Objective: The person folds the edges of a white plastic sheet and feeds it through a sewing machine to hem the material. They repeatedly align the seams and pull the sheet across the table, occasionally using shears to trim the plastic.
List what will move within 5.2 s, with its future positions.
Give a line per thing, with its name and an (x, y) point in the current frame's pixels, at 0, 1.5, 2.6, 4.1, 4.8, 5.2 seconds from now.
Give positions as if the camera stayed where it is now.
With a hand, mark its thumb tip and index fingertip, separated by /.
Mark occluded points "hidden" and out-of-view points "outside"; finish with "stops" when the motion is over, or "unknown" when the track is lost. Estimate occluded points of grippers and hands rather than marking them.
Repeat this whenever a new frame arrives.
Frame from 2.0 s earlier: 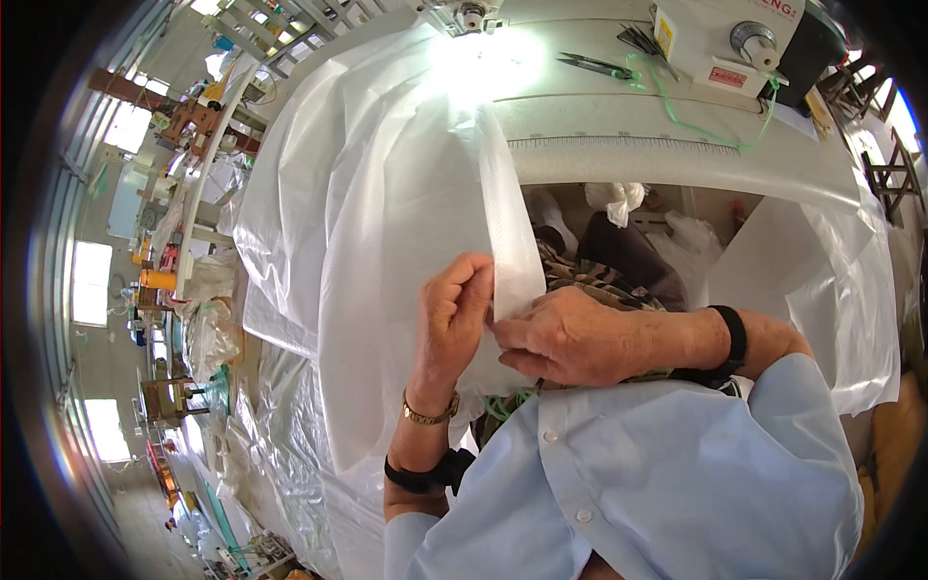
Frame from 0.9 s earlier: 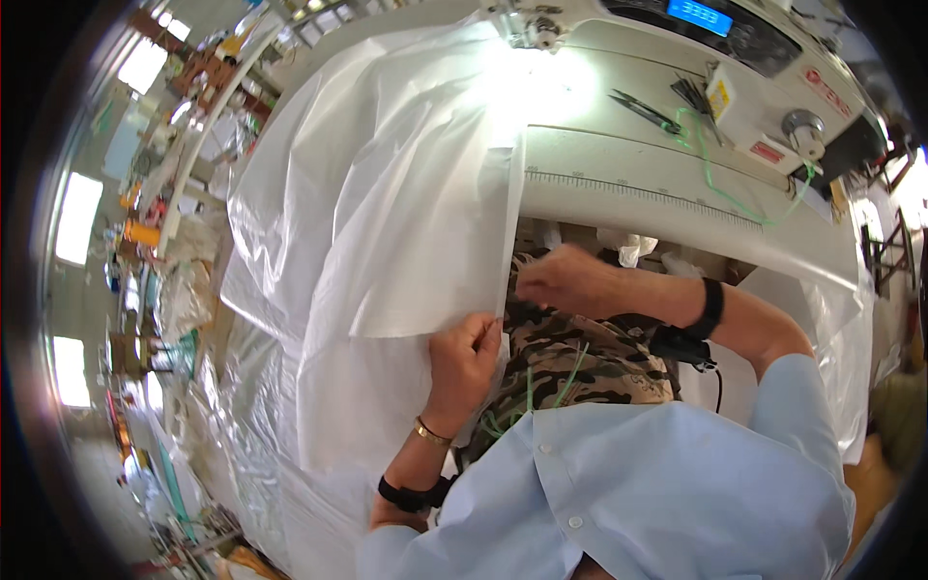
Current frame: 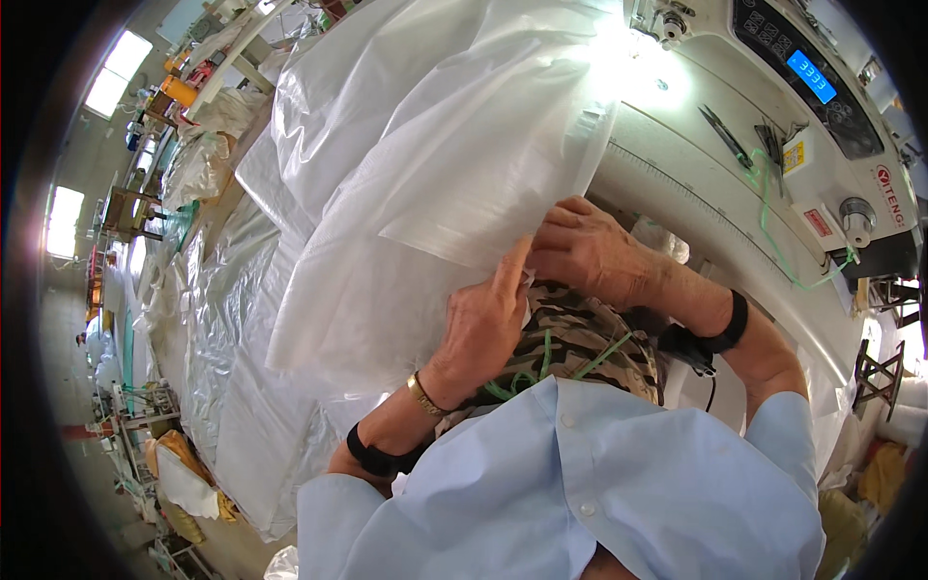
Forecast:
white translucent plastic sheet: (428, 188) (453, 108) (446, 83) (460, 99) (492, 74) (482, 74)
left hand: (523, 293)/(524, 239) (533, 252)/(532, 251) (605, 122)/(602, 116) (541, 218)/(520, 225) (625, 165)/(630, 131) (610, 155)/(616, 122)
right hand: (550, 275)/(542, 267) (598, 129)/(618, 97) (622, 121)/(619, 95) (613, 114)/(605, 92) (617, 105)/(608, 91) (617, 115)/(607, 101)

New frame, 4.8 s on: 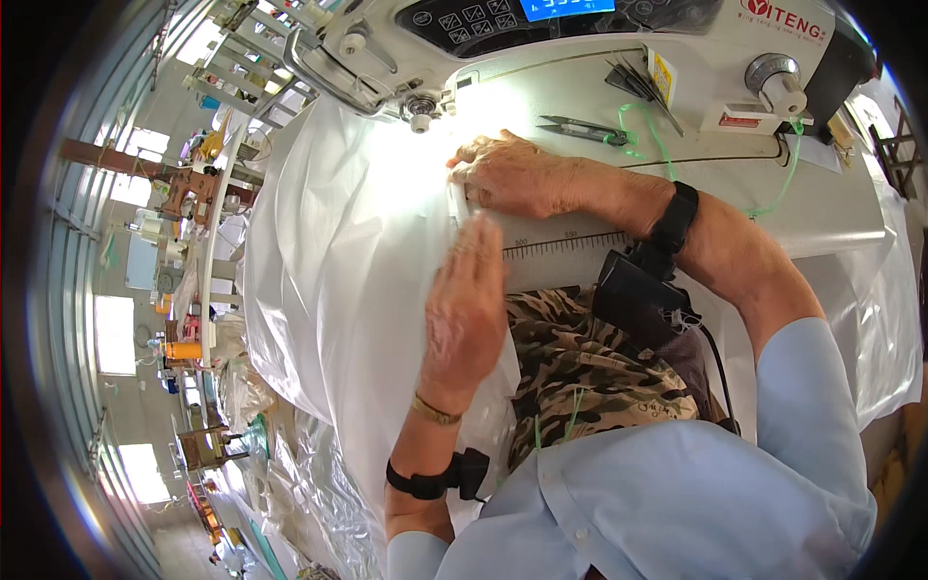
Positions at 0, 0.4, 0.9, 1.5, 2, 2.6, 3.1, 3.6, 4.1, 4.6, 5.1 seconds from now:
white translucent plastic sheet: (355, 275) (353, 274) (354, 265) (331, 267) (327, 263) (317, 270) (379, 258) (387, 281) (369, 327) (367, 330) (350, 329)
left hand: (503, 261)/(485, 228) (491, 256)/(475, 221) (491, 245)/(468, 213) (477, 206)/(460, 175) (475, 192)/(445, 168) (469, 193)/(444, 166) (280, 236)/(255, 221) (312, 318)/(314, 311) (317, 363)/(292, 336) (465, 430)/(469, 404) (334, 382)/(319, 353)
right hand: (473, 193)/(462, 181) (481, 201)/(469, 189) (486, 192)/(472, 178) (485, 191)/(471, 174) (491, 192)/(473, 180) (484, 199)/(468, 184) (509, 183)/(482, 171) (500, 178)/(488, 175) (505, 201)/(471, 181) (526, 339)/(506, 332) (467, 361)/(433, 340)

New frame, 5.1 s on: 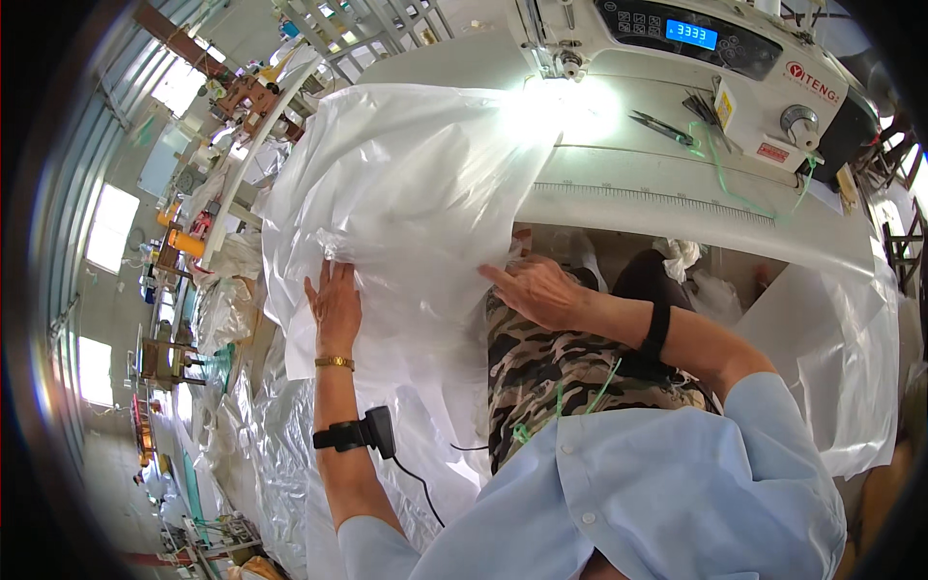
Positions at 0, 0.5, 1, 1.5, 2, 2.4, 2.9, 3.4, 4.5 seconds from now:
white translucent plastic sheet: (399, 239) (406, 238) (428, 249) (425, 253) (419, 266) (420, 255) (443, 279) (442, 271) (377, 241)
left hand: (353, 294)/(349, 261) (358, 291)/(352, 265) (349, 304)/(345, 277) (523, 377)/(523, 345) (236, 389)/(231, 372) (486, 329)/(482, 289) (322, 474)/(319, 469) (452, 377)/(455, 360) (337, 372)/(338, 355)
right hand: (506, 297)/(483, 266) (518, 298)/(512, 288) (560, 365)/(554, 350) (558, 370)/(551, 353) (559, 363)/(560, 350) (565, 374)/(559, 358) (594, 347)/(591, 340) (596, 348)/(596, 335) (580, 353)/(566, 347)

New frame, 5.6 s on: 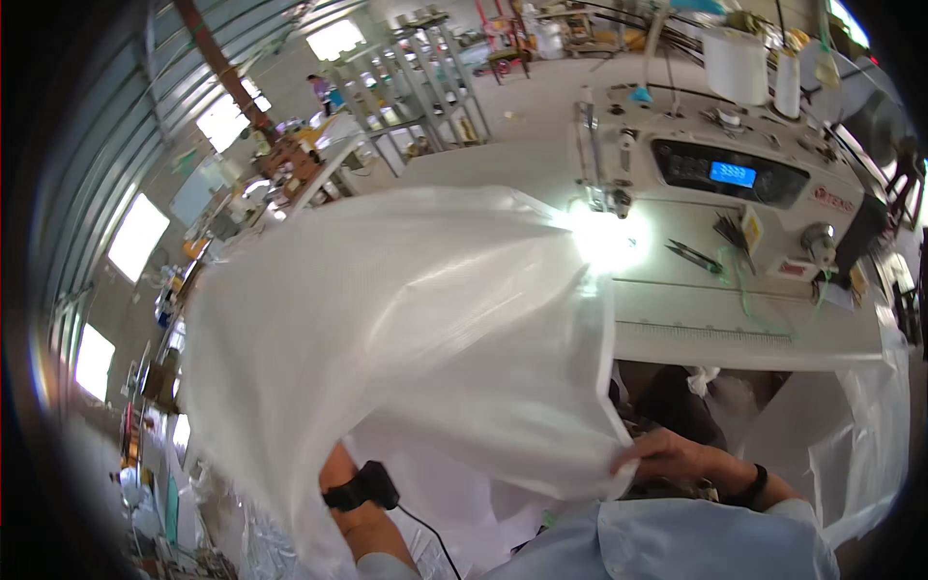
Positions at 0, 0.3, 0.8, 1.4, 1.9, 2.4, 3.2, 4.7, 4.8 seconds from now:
white translucent plastic sheet: (399, 333) (423, 341) (459, 352) (462, 361) (469, 358) (468, 364) (479, 365) (496, 360) (492, 363)
left hand: (388, 438)/(388, 420) (445, 417)/(444, 399) (484, 480)/(481, 463) (418, 373)/(397, 332) (488, 374)/(481, 373) (530, 413)/(517, 417) (437, 391)/(441, 357) (540, 405)/(536, 393) (544, 397)/(535, 391)
right hand: (629, 473)/(612, 471) (597, 466)/(595, 469) (648, 454)/(656, 452) (597, 431)/(601, 428) (552, 390)/(545, 385) (566, 375)/(550, 387) (618, 432)/(617, 436) (515, 455)/(522, 450) (532, 467)/(537, 455)

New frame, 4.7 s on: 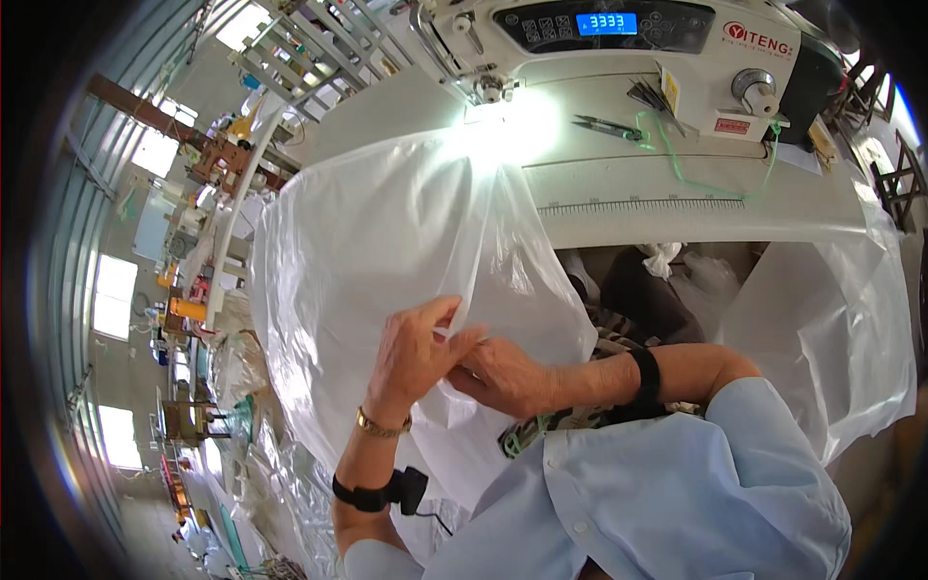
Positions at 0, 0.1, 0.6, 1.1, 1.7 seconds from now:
left hand: (459, 318)/(455, 306) (464, 308)/(456, 304) (498, 310)/(488, 320) (496, 315)/(491, 321) (477, 308)/(487, 315)
right hand: (450, 375)/(459, 368) (471, 384)/(475, 371) (546, 308)/(558, 301) (501, 328)/(514, 322) (490, 358)/(496, 347)

